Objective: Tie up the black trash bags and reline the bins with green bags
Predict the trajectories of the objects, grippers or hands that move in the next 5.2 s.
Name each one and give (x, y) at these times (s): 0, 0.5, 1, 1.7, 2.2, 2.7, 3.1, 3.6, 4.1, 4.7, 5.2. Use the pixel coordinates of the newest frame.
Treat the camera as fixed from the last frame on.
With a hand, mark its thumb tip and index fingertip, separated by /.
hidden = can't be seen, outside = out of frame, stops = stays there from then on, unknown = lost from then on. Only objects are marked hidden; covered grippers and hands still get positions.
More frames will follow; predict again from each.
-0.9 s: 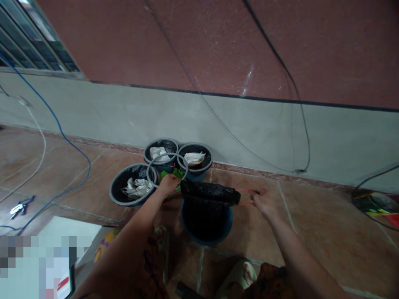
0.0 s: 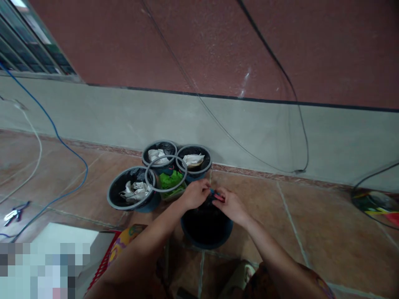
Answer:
left hand: (207, 190)/(212, 190) (204, 198)/(210, 191) unknown
right hand: (214, 202)/(212, 194) (211, 192)/(211, 200) (226, 187)/(222, 187) (216, 200)/(213, 200) (215, 197)/(207, 191) (217, 194)/(217, 202) (219, 206)/(216, 205) (214, 202)/(208, 196) (219, 198)/(215, 200) (226, 207)/(229, 209) (231, 205)/(230, 206)

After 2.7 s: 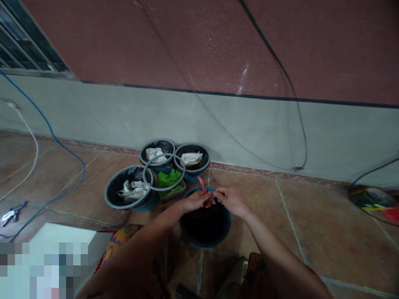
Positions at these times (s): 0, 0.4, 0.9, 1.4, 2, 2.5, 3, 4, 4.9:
left hand: (213, 192)/(215, 205) (212, 204)/(214, 206) (209, 198)/(214, 199) (204, 196)/(207, 198) (191, 199)/(191, 199) (190, 202)/(190, 200) (204, 192)/(206, 197) (210, 202)/(211, 203) (210, 207)/(210, 206)
right hand: (214, 193)/(215, 201) (217, 205)/(214, 204) (212, 201)/(206, 195) (217, 197)/(213, 199) (224, 206)/(227, 207) (229, 204)/(228, 205) (220, 200)/(218, 204) (214, 206)/(206, 201) (218, 203)/(210, 201)

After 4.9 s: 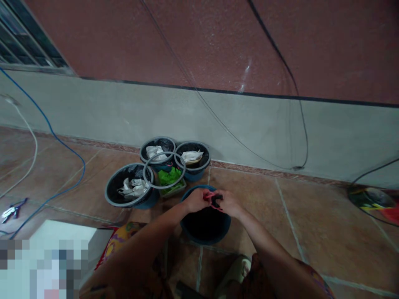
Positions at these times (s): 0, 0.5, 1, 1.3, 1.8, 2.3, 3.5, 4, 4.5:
black trash bag with red drawstring: (206, 219) (207, 219) (207, 218) (207, 218) (206, 218) (205, 219) hidden (226, 164) (213, 174)
blue plastic bin: (206, 218) (206, 218) (206, 218) (206, 218) (206, 218) (206, 218) (195, 220) (201, 213) (205, 207)
left hand: (210, 205)/(210, 204) (208, 198)/(211, 196) (209, 192)/(210, 195) (210, 195)/(211, 196) (209, 195)/(210, 196) (201, 200)/(200, 202) (186, 183)/(192, 177) (193, 188)/(194, 186) (197, 195)/(196, 192)
right hand: (218, 202)/(210, 200) (212, 202)/(206, 200) (210, 194)/(209, 198) (214, 194)/(212, 199) (212, 195)/(211, 198) (221, 204)/(216, 206) unknown

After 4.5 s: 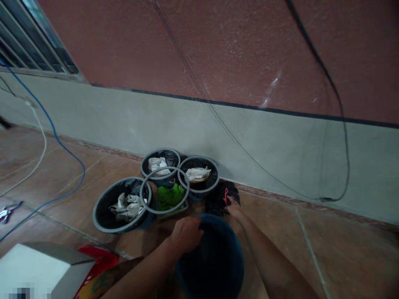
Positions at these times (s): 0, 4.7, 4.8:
black trash bag with red drawstring: (221, 198) (274, 262) (274, 262)
blue plastic bin: (210, 257) outside outside
left hand: (201, 231)/(200, 225) (252, 270)/(245, 243) (245, 271)/(239, 242)

